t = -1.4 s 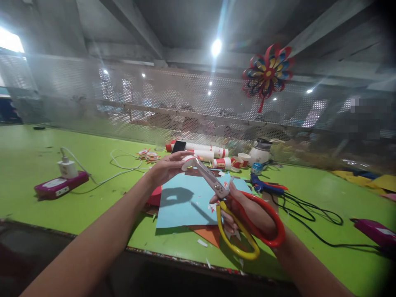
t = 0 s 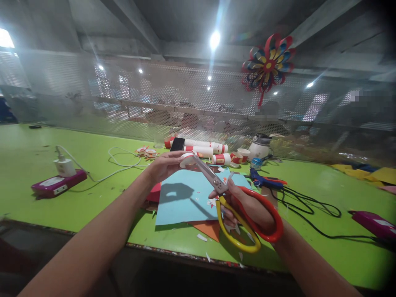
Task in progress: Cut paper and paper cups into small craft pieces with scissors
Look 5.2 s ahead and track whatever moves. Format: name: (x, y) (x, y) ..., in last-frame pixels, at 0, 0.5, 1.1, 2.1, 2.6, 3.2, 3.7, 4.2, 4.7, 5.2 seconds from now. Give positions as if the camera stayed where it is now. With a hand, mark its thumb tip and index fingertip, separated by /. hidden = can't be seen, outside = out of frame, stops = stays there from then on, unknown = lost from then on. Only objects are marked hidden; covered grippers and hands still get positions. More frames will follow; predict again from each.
right hand: (228, 180)/(212, 197) (227, 180)/(211, 197) (227, 179)/(212, 197) (231, 176)/(213, 192) (228, 180)/(213, 195) (210, 195)/(215, 202) stops

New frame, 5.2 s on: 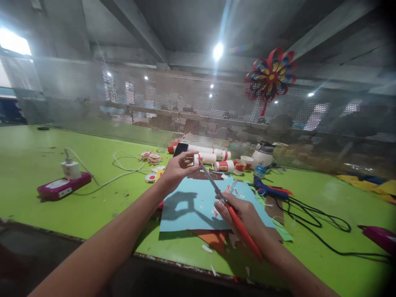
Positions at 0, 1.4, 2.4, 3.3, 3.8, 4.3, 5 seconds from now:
cut paper cup base: (197, 160) (198, 161) (199, 163) (189, 159) (185, 165) (186, 168) (186, 168)
left hand: (200, 169)/(200, 153) (203, 170)/(201, 155) (203, 171)/(202, 156) (184, 153)/(196, 153) (183, 153)/(189, 160) (186, 157)/(192, 162) (186, 157)/(194, 165)
right hand: (216, 204)/(218, 211) (215, 203)/(217, 210) (216, 202)/(216, 206) (228, 202)/(219, 211) (237, 195)/(218, 212) (238, 190)/(217, 212) (233, 198)/(215, 210)

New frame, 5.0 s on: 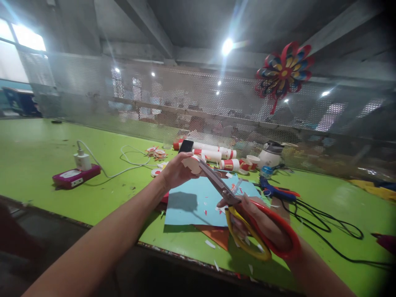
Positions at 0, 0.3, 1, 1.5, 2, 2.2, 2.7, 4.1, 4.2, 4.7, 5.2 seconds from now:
cut paper cup base: (192, 164) (191, 165) (192, 165) (192, 165) (193, 167) (193, 167) (194, 166) (197, 159) stops
right hand: (239, 196)/(220, 207) (239, 196)/(220, 208) (239, 198)/(221, 208) (240, 196)/(222, 211) (240, 195)/(221, 209) (239, 196)/(221, 211) (236, 197)/(221, 209) (227, 200)/(221, 208) (225, 201)/(219, 204) (222, 202)/(218, 206) (219, 204)/(222, 213)

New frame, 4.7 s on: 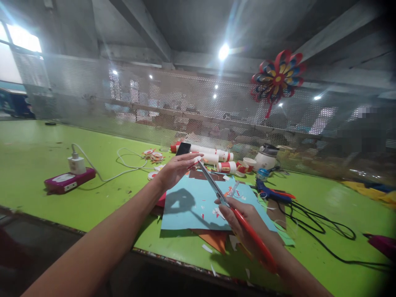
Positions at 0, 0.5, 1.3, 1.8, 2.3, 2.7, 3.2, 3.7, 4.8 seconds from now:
scissors with red and yellow handles: (226, 204) (225, 206) (224, 204) (225, 206) (226, 205) (228, 201) (226, 201) stops
cut paper cup base: (196, 161) (196, 163) (198, 163) (198, 163) (197, 164) (194, 163) (195, 162) (196, 165) (202, 175)
left hand: (195, 162)/(202, 155) (194, 162)/(202, 156) (196, 162)/(204, 157) (198, 163)/(203, 160) (197, 162)/(203, 162) (193, 160)/(199, 160) (193, 157)/(198, 151) (193, 160)/(200, 157) (205, 166)/(211, 172)
right hand: (219, 206)/(215, 209) (216, 208)/(219, 216) (217, 205)/(222, 218) (216, 203)/(219, 215) (218, 203)/(221, 216) (222, 200)/(225, 216) (221, 202)/(216, 204) (226, 196)/(225, 212) (221, 196)/(224, 211)

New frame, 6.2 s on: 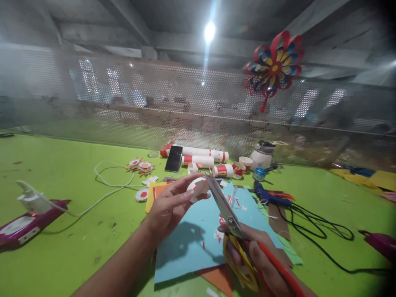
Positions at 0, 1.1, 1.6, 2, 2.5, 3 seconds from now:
cut paper cup base: (198, 188) (190, 180) (193, 182) stops
left hand: (194, 192)/(200, 176) (193, 189)/(192, 168) (195, 191)/(192, 170) (193, 191)/(193, 169) (195, 194)/(192, 171) (196, 196)/(191, 172)
right hand: (249, 241)/(224, 236) (219, 244)/(221, 223) (224, 244)/(225, 222) (229, 243)/(228, 222) stops

